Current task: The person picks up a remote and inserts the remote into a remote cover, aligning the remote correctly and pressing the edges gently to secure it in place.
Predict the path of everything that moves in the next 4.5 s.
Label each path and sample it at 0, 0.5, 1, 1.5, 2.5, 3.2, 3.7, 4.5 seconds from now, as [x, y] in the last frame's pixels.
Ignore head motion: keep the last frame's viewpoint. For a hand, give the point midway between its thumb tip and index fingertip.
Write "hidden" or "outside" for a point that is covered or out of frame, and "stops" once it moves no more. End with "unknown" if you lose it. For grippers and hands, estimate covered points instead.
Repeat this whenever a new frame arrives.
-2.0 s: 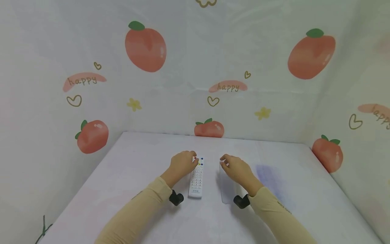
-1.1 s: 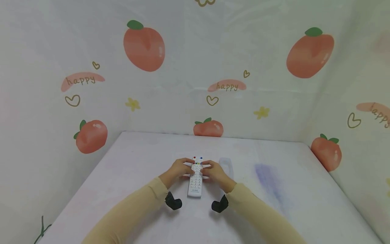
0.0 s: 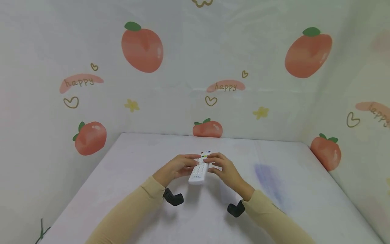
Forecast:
white remote control: [200, 169] [203, 163] [210, 158] [212, 164] [208, 168] [206, 166] [206, 165] [209, 150]
left hand: [198, 161] [201, 160] [204, 158] [206, 156] [205, 158] [202, 155] [201, 155] [201, 145]
right hand: [204, 167] [209, 164] [214, 156] [215, 156] [210, 162] [229, 153] [228, 165] [230, 167]

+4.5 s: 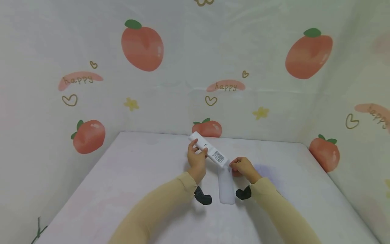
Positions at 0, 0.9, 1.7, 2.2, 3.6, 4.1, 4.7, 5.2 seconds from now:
white remote control: [209, 150] [213, 152] [220, 154] [223, 160] [224, 149] [223, 151] [217, 150] [218, 154]
translucent remote cover: [226, 182] [226, 181] [226, 183] [227, 188] [221, 177] [214, 180] [213, 181] [215, 183]
left hand: [200, 145] [206, 148] [216, 148] [218, 152] [214, 158] [213, 154] [214, 151] [216, 156]
right hand: [230, 167] [231, 167] [229, 169] [228, 168] [225, 153] [221, 154] [220, 156] [224, 161]

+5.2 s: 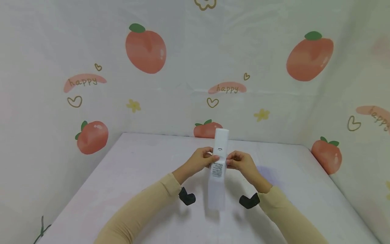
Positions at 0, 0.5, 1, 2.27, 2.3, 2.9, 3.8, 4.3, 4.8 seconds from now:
left hand: [217, 157] [217, 159] [212, 163] [212, 150] [212, 150] [213, 155] [210, 160] [212, 155] [210, 152]
right hand: [225, 162] [221, 156] [220, 158] [220, 162] [220, 163] [220, 157] [216, 157] [216, 152] [219, 161]

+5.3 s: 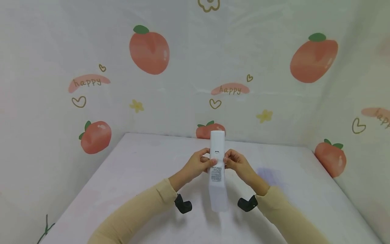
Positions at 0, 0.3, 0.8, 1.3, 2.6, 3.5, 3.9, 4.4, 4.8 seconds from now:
translucent remote cover: [218, 183] [216, 182] [215, 182] [211, 180] [212, 185] [215, 183] [214, 180] [214, 184] [209, 184]
right hand: [223, 160] [221, 158] [224, 157] [220, 156] [221, 164] [223, 160] [221, 158] [218, 158] [218, 170]

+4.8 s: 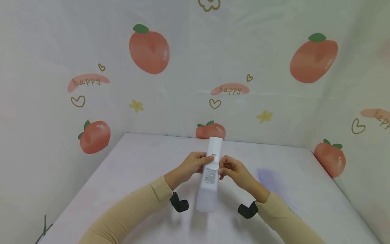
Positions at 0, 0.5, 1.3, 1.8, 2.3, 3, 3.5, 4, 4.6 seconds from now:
white remote control: [212, 161] [214, 162] [221, 164] [218, 165] [219, 162] [216, 164] [214, 165] [218, 167] [226, 166]
translucent remote cover: [209, 184] [212, 185] [213, 182] [211, 186] [215, 183] [217, 183] [214, 186] [217, 189] [218, 184]
left hand: [212, 159] [214, 162] [211, 166] [210, 162] [210, 158] [214, 161] [214, 162] [218, 165] [215, 168]
right hand: [218, 170] [220, 165] [219, 158] [217, 158] [217, 158] [218, 157] [220, 173] [224, 169] [227, 157]

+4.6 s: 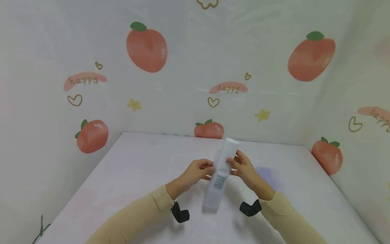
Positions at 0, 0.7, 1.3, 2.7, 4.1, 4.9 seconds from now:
white remote control: [224, 165] [220, 169] [215, 166] [211, 163] [212, 166] [209, 154]
translucent remote cover: [217, 183] [213, 187] [212, 184] [211, 179] [208, 181] [210, 170]
left hand: [213, 166] [211, 166] [215, 162] [212, 161] [206, 157] [209, 150]
right hand: [225, 156] [220, 159] [215, 156] [217, 159] [214, 158] [219, 152]

